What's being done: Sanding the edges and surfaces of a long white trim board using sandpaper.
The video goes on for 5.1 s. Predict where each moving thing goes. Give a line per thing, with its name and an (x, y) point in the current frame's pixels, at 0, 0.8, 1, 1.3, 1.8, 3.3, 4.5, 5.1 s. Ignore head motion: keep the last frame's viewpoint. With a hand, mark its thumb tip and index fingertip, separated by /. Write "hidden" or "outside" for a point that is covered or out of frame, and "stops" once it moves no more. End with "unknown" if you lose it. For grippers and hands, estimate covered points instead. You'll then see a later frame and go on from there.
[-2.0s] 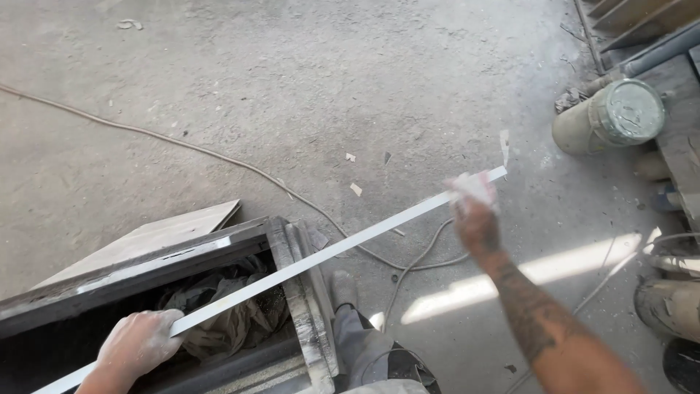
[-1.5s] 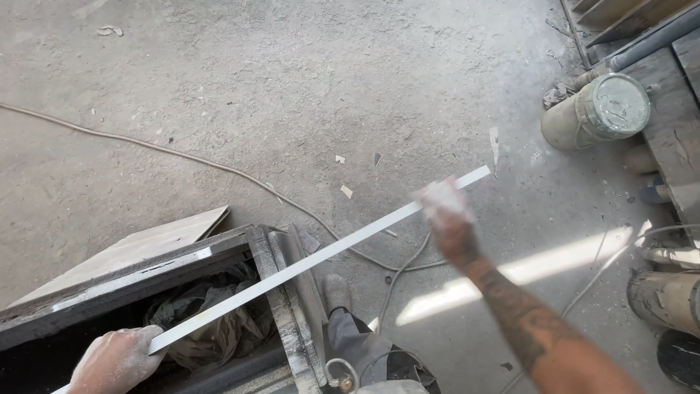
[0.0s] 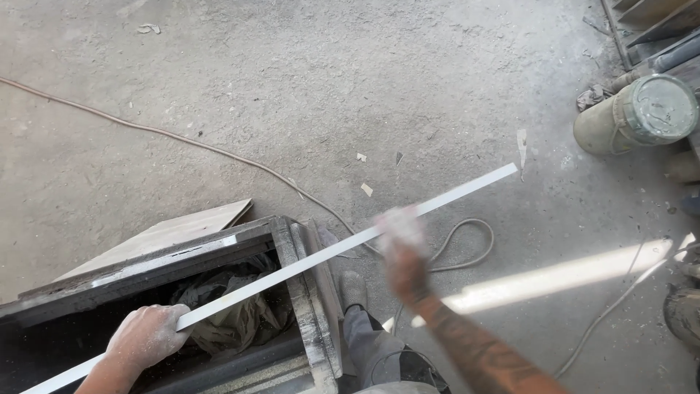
long white trim board: (273, 279) (257, 285) (246, 294) (255, 290) (260, 289) (236, 341) (223, 348) (232, 342)
pink sandpaper piece: (400, 222) (423, 194) (272, 257) (287, 252) (469, 194) (351, 336) (399, 305) (412, 310)
left hand: (181, 329)/(176, 337) (187, 327)/(182, 323) (189, 331)/(182, 326) (187, 332)/(182, 326) (188, 332)/(183, 327) outside outside outside
right hand: (388, 230)/(376, 223) (404, 218)/(396, 201) (248, 301)/(236, 272) (258, 280)/(258, 254) (441, 203)/(437, 191) (324, 354)/(322, 333) (365, 314)/(362, 305) (378, 314)/(384, 300)

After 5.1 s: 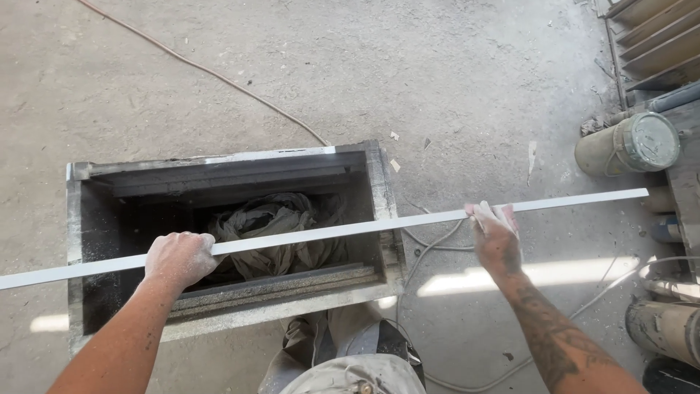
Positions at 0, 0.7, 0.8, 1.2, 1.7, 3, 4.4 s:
long white trim board: (326, 232) (323, 234) (317, 235) (317, 232) (299, 234) (287, 239) (222, 252)
pink sandpaper piece: (492, 216) (481, 217) (387, 224) (392, 224) (337, 219) (358, 229) (346, 247)
left hand: (212, 257)/(206, 259) (210, 259)/(204, 259) (210, 260)/(203, 259) (211, 256)/(205, 258) (220, 253)/(200, 262) (206, 256)/(206, 259) (129, 277)/(135, 277)
right hand: (464, 217)/(463, 211) (451, 219)/(454, 216) (368, 237)/(361, 229) (375, 235)/(361, 231) (322, 243)/(315, 238) (338, 242)/(332, 226) (314, 245)/(319, 240)

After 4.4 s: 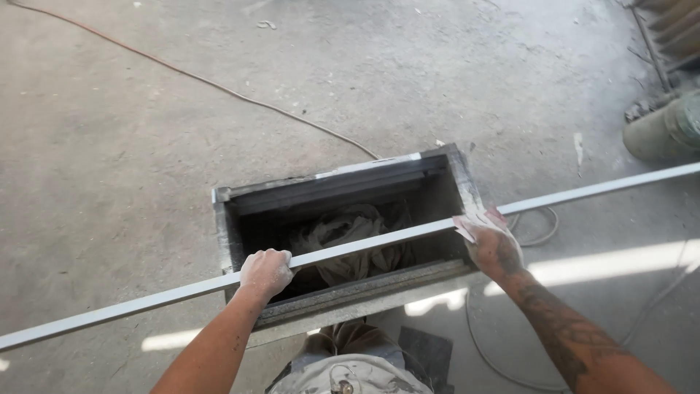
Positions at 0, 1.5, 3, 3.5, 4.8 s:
long white trim board: (350, 247) (376, 244) (291, 278) (263, 280) (269, 280)
pink sandpaper piece: (480, 223) (406, 236) (441, 239) (299, 270) (320, 271)
left hand: (283, 272)/(284, 273) (294, 275)/(289, 274) (182, 315)/(177, 321) (186, 306)/(178, 309) (188, 309)/(182, 309)
right hand: (449, 226)/(454, 221) (389, 248)/(382, 243) (415, 247)/(412, 232) (281, 285)/(272, 278) (299, 284)/(293, 278)

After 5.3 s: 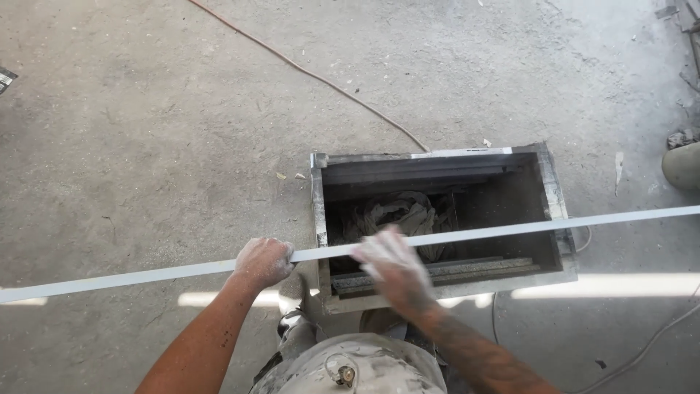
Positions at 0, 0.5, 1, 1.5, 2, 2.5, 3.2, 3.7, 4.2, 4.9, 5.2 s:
long white trim board: (345, 250) (372, 247) (395, 249) (401, 248) (387, 251) (346, 247) (333, 250) (332, 249) (333, 250) (367, 248) (375, 244)
pink sandpaper piece: (380, 243) (350, 253) (377, 248) (586, 235) (480, 236) (445, 233) (401, 245) (436, 246) (447, 242) (502, 232) (417, 241)
left hand: (287, 261)/(281, 263) (285, 261)/(279, 267) (293, 263)/(275, 273) (280, 267)/(270, 270) (406, 255)/(403, 252) (254, 267)/(241, 264) (250, 266)/(246, 265) (251, 265)/(246, 265) (251, 267)/(246, 266) (255, 269)/(242, 271) (268, 263)/(237, 272)
right hand: (366, 261)/(358, 253) (343, 273)/(336, 258) (364, 251)/(355, 260) (561, 231)/(553, 219) (455, 250)/(456, 233) (426, 245)/(422, 229) (386, 255)/(380, 244) (409, 259)/(405, 244) (421, 249)/(415, 240) (487, 231)/(491, 222) (406, 254)/(393, 246)

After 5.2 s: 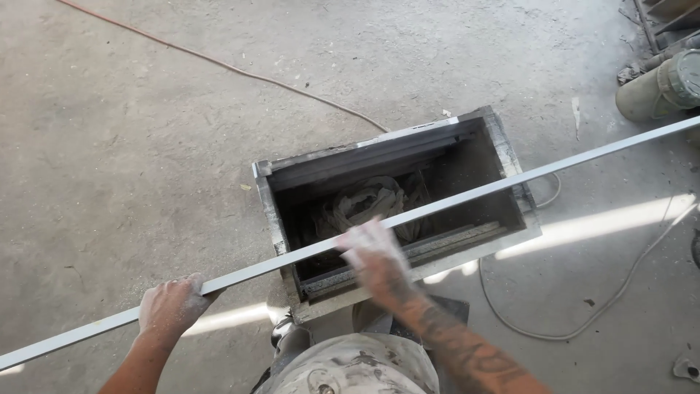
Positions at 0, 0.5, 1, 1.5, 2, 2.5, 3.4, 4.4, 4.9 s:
long white trim board: (334, 243) (371, 234) (342, 248) (267, 267) (280, 269) (318, 253) (301, 264) (322, 256) (323, 258)
pink sandpaper piece: (364, 235) (346, 244) (414, 215) (371, 223) (232, 270) (414, 233) (220, 298) (346, 259) (343, 259)
left hand: (223, 287)/(193, 303) (221, 288)/(195, 304) (210, 295)/(194, 309) (204, 297)/(200, 300) (202, 304)/(198, 307) (275, 276)/(274, 280) (117, 343)/(111, 349) (119, 339)/(105, 352) (117, 339)/(102, 351)
right hand: (355, 251)/(341, 245) (344, 257)/(339, 242) (397, 224)/(390, 214) (358, 232)/(346, 220) (207, 300)/(207, 271) (383, 243)/(382, 231) (201, 322)/(196, 297) (317, 262)/(316, 265) (320, 267)/(316, 256)

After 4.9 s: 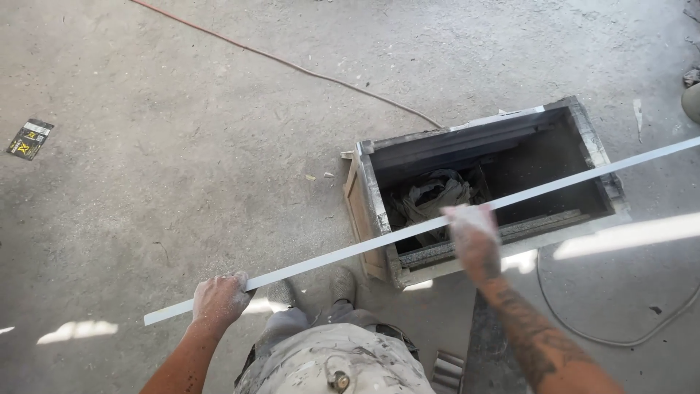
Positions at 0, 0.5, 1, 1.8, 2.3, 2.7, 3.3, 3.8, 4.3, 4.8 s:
long white trim board: (424, 227) (430, 224) (433, 224) (412, 231) (400, 231) (414, 230) (415, 231) (419, 231) (407, 233) (403, 236)
pink sandpaper piece: (468, 217) (470, 216) (379, 244) (440, 216) (308, 254) (372, 250) (306, 271) (305, 268) (363, 252) (364, 251)
left hand: (249, 286)/(237, 294) (248, 285)/(236, 295) (250, 284)/(234, 296) (246, 290)/(239, 296) (241, 292)/(237, 293) (193, 309)/(191, 312) (191, 312)/(192, 312) (189, 312)/(190, 312) stops
right hand: (445, 224)/(441, 215) (447, 217)/(442, 213) (368, 255)/(356, 254) (425, 229)/(415, 227) (299, 276)/(289, 265) (350, 257)/(347, 245) (295, 277)/(292, 276) (296, 286)/(296, 275) (338, 264)/(337, 250) (330, 264)/(321, 257)

